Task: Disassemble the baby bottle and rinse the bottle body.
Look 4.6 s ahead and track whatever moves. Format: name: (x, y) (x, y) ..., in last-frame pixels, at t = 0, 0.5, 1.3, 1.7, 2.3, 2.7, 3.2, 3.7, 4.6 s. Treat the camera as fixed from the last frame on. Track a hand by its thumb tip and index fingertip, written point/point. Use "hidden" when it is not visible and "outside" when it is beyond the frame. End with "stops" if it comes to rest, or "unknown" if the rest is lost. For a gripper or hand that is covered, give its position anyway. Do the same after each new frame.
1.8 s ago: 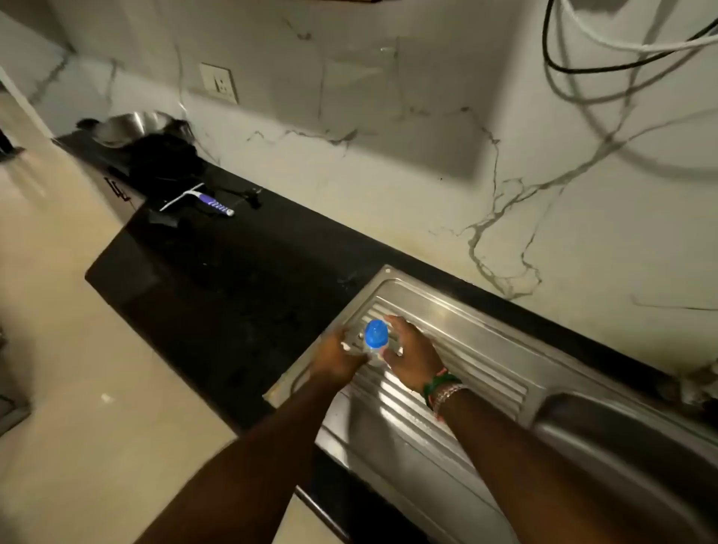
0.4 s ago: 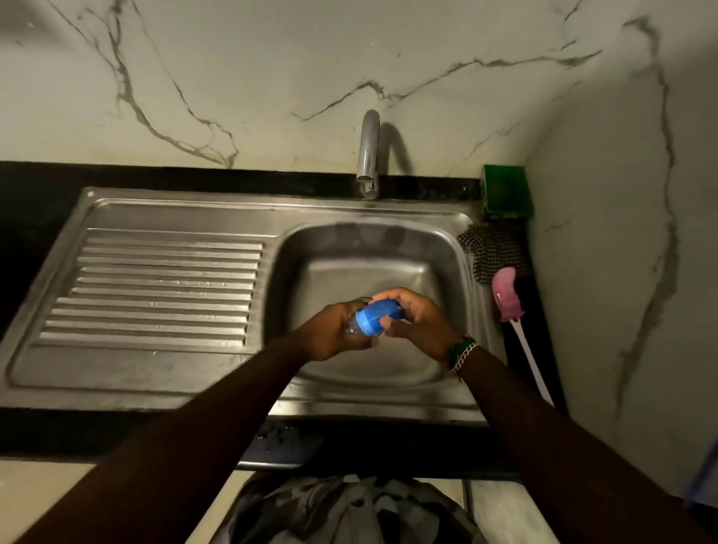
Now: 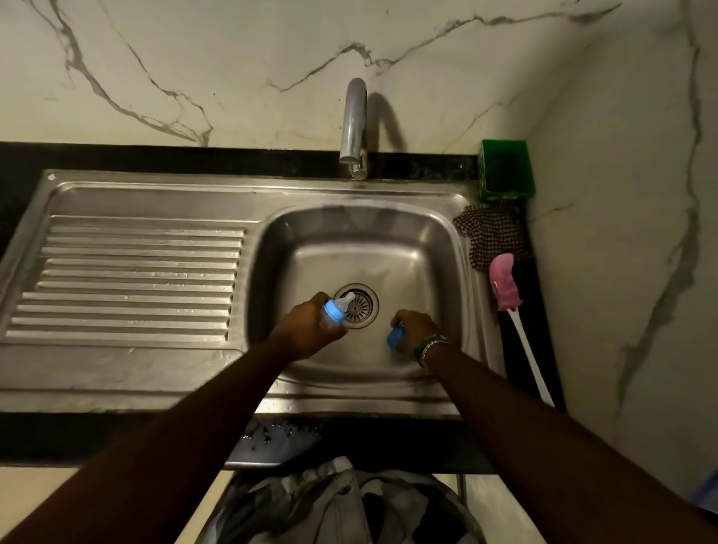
clear baby bottle body: (325, 320) (316, 331) (326, 315) (325, 312) (300, 308) (319, 298) (319, 263) (330, 229) (348, 205)
blue bottle cap: (396, 337) (392, 354) stops
blue collar ring with nipple: (337, 310) (326, 320) (341, 309) (335, 298) (355, 315) (357, 328) (360, 346) stops
left hand: (349, 329)/(334, 311) (334, 349)/(326, 319) (344, 342)/(337, 322) (338, 335)/(330, 312) (319, 323)/(302, 316) (336, 319)/(322, 300) (340, 282)/(325, 259) (352, 244)/(339, 221) (361, 225)/(352, 197)
right hand: (394, 345)/(394, 329) (387, 342)/(389, 328) (332, 317)/(338, 298) (336, 312)/(338, 297) (360, 337)/(357, 315) (361, 351)/(361, 346) (386, 234)/(387, 205) (365, 191)/(353, 161) (354, 222)/(346, 197)

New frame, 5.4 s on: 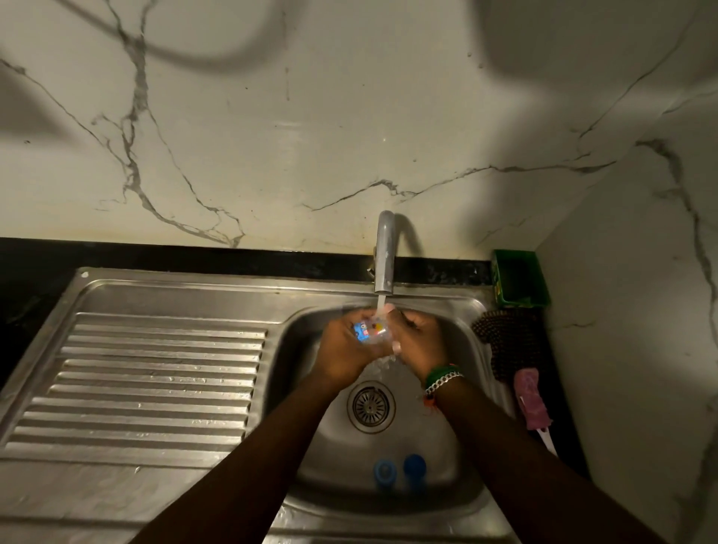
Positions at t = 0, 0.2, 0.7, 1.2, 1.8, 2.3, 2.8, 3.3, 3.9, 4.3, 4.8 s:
clear baby bottle body: (372, 331) (360, 316) (372, 316) (363, 325) (370, 320) (369, 319) (376, 319) (375, 314) (372, 327) (372, 331) (368, 321)
left hand: (395, 345)/(383, 320) (377, 316)/(362, 304) (388, 322)/(380, 301) (344, 308)/(364, 326) (353, 307)/(376, 325) (348, 305)/(375, 321) (352, 307)/(378, 323) (353, 300)/(370, 305) (351, 319)/(383, 327) (349, 320)/(379, 326) (368, 312)/(363, 303)
right hand: (386, 310)/(379, 322) (386, 321)/(377, 322) (388, 308)/(376, 324) (357, 343)/(359, 319) (388, 327)/(385, 318) (374, 337)/(372, 300) (393, 337)/(381, 304) (383, 350)/(365, 326) (383, 360)/(370, 334) (372, 367)/(372, 343) (385, 310)/(377, 320)

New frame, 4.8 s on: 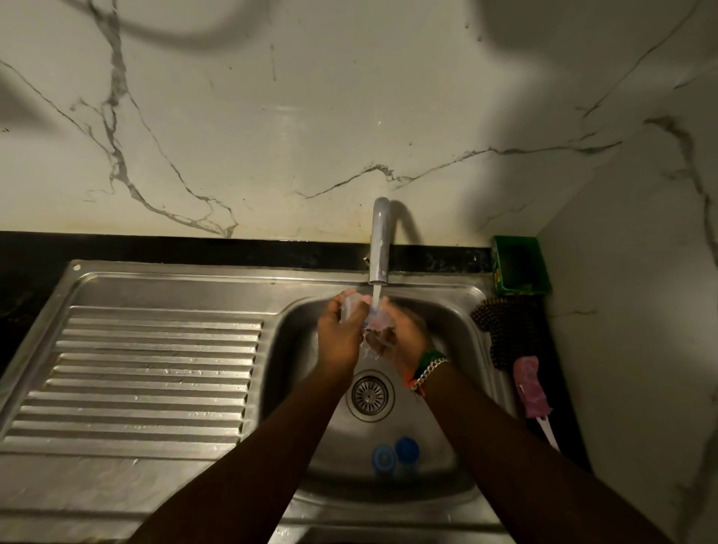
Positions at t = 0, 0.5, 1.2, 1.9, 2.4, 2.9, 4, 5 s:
clear baby bottle body: (365, 312) (383, 309) (366, 313) (378, 316) (373, 307) (358, 308) (369, 312) (341, 327)
left hand: (364, 303)/(359, 294) (396, 309)/(379, 291) (358, 306)/(364, 302) (356, 304)/(370, 312) (351, 295)/(388, 312) (342, 293)/(373, 316) (380, 317)/(362, 301) (359, 336)/(330, 314)
right hand: (381, 301)/(373, 310) (389, 297)/(380, 304) (377, 297)/(374, 297) (393, 291)/(386, 301) (379, 303)/(387, 288) (366, 340)/(368, 304) (389, 307)/(383, 308) (392, 282)/(378, 258)

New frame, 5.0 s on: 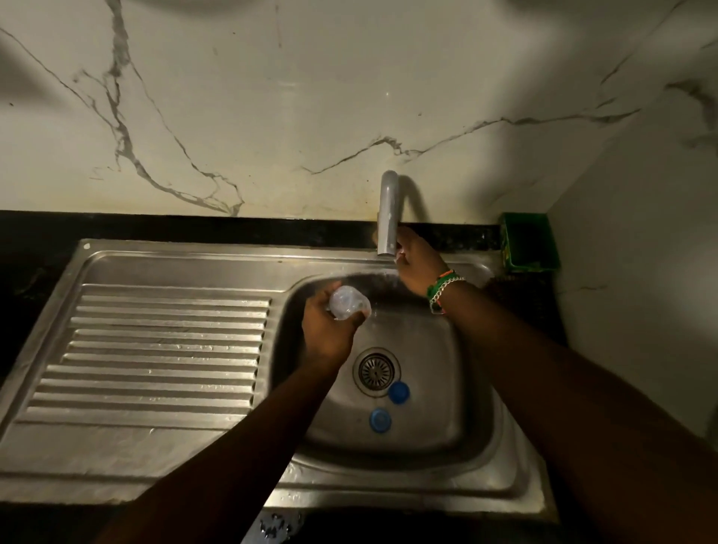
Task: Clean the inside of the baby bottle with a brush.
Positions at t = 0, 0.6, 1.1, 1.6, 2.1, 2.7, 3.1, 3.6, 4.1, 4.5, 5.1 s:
clear baby bottle body: (349, 303) (405, 335) (380, 341) (364, 352) (374, 350) (375, 343) (371, 341) (383, 340) (366, 329) (369, 333) (375, 334)
left hand: (366, 311)/(338, 290) (421, 346)/(397, 319) (363, 332)/(373, 329) (346, 336)/(366, 335) (368, 331)/(368, 326) (366, 327)/(372, 320) (359, 325)/(366, 315) (373, 339)/(370, 297) (344, 319)/(353, 288) (368, 314)/(361, 288) (369, 331)/(361, 278)
right hand: (400, 258)/(386, 235) (533, 379)/(556, 372) (466, 381)/(449, 334) (418, 379)/(406, 357) (422, 375)/(441, 354) (424, 372)/(427, 348) (420, 346)/(439, 359) (431, 346)/(425, 382) (441, 362)/(449, 400) (445, 362)/(443, 368) (439, 372)/(430, 400)

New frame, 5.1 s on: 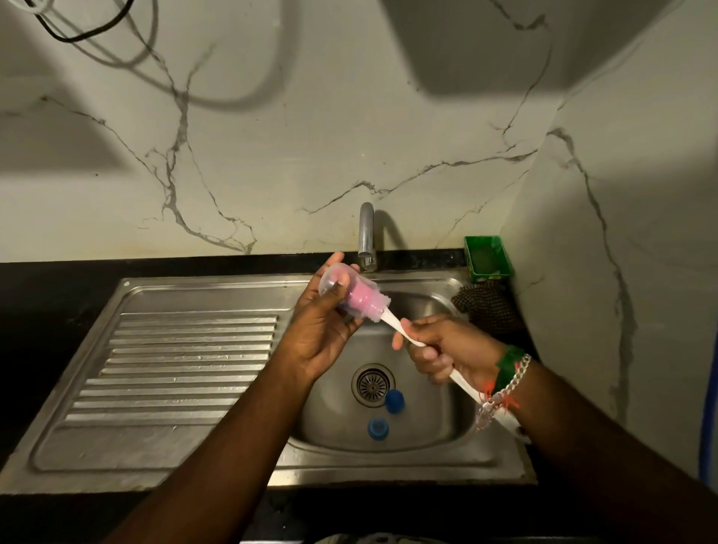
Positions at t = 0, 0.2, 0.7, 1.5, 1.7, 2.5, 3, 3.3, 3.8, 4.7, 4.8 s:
clear baby bottle body: (355, 292) (359, 295) (357, 297) (353, 291) (353, 293) (358, 294) (352, 290) (346, 291) (337, 300) (338, 302) (343, 302)
pink sponge brush with white handle: (396, 324) (406, 310) (399, 324) (401, 325) (407, 319) (404, 330) (404, 314) (399, 331) (411, 340) (411, 350) (423, 336)
left hand: (349, 283)/(343, 257) (355, 289)/(349, 263) (348, 286)/(346, 261) (345, 275)/(343, 259) (345, 282)/(343, 264) (352, 276)/(350, 259) (345, 275)/(348, 261) (333, 273)/(336, 259) (328, 285)/(328, 268) (347, 279)/(337, 273) (349, 274)/(340, 272)
right hand: (402, 318)/(398, 339) (411, 312)/(413, 326) (409, 311)/(409, 340) (407, 315)/(404, 335) (404, 317)/(408, 319) (397, 310)/(400, 331) (396, 306)/(399, 316) (399, 319)/(399, 348) (376, 337)/(382, 328) (365, 329)/(365, 315) (375, 314)/(376, 299)

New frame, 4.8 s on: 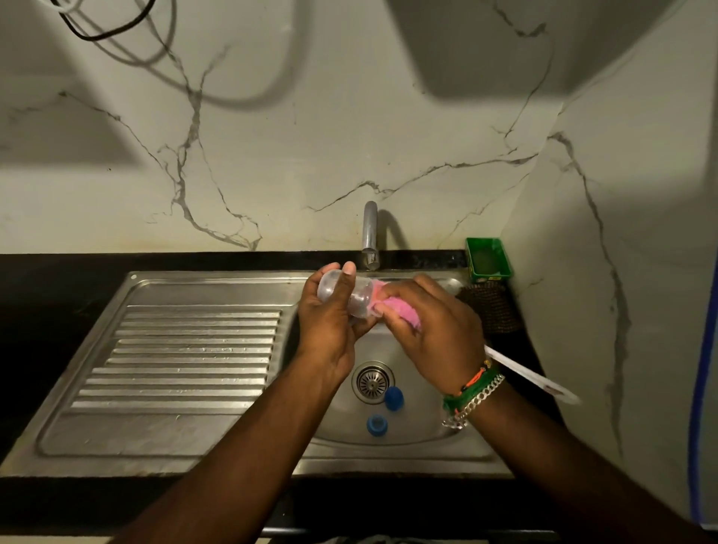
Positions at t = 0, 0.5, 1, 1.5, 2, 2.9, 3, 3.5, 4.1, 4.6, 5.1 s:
clear baby bottle body: (347, 293) (360, 277) (363, 286) (361, 293) (352, 280) (355, 284) (360, 283) (370, 284) (369, 289) (359, 280) (368, 272)
pink sponge brush with white handle: (424, 325) (426, 320) (424, 269) (428, 276) (422, 317) (423, 283) (418, 276) (433, 282) (443, 276) (424, 311) (432, 278)
left hand: (354, 266)/(344, 264) (343, 253)/(366, 263) (353, 256)/(360, 259) (358, 269)/(351, 264) (324, 256)/(357, 264) (349, 257)/(354, 257) (342, 253)/(362, 256) (360, 253)/(382, 253) (365, 252)/(376, 265) (340, 247)/(376, 259) (345, 237)/(370, 248)
right hand: (378, 303)/(379, 289) (390, 304)/(385, 294) (391, 272)/(382, 268) (389, 271)/(391, 277) (391, 267)/(380, 280) (371, 264)/(372, 257) (370, 268)/(369, 257) (384, 269)/(377, 257) (390, 265)/(386, 257) (379, 298)/(375, 256) (399, 262)/(392, 252)

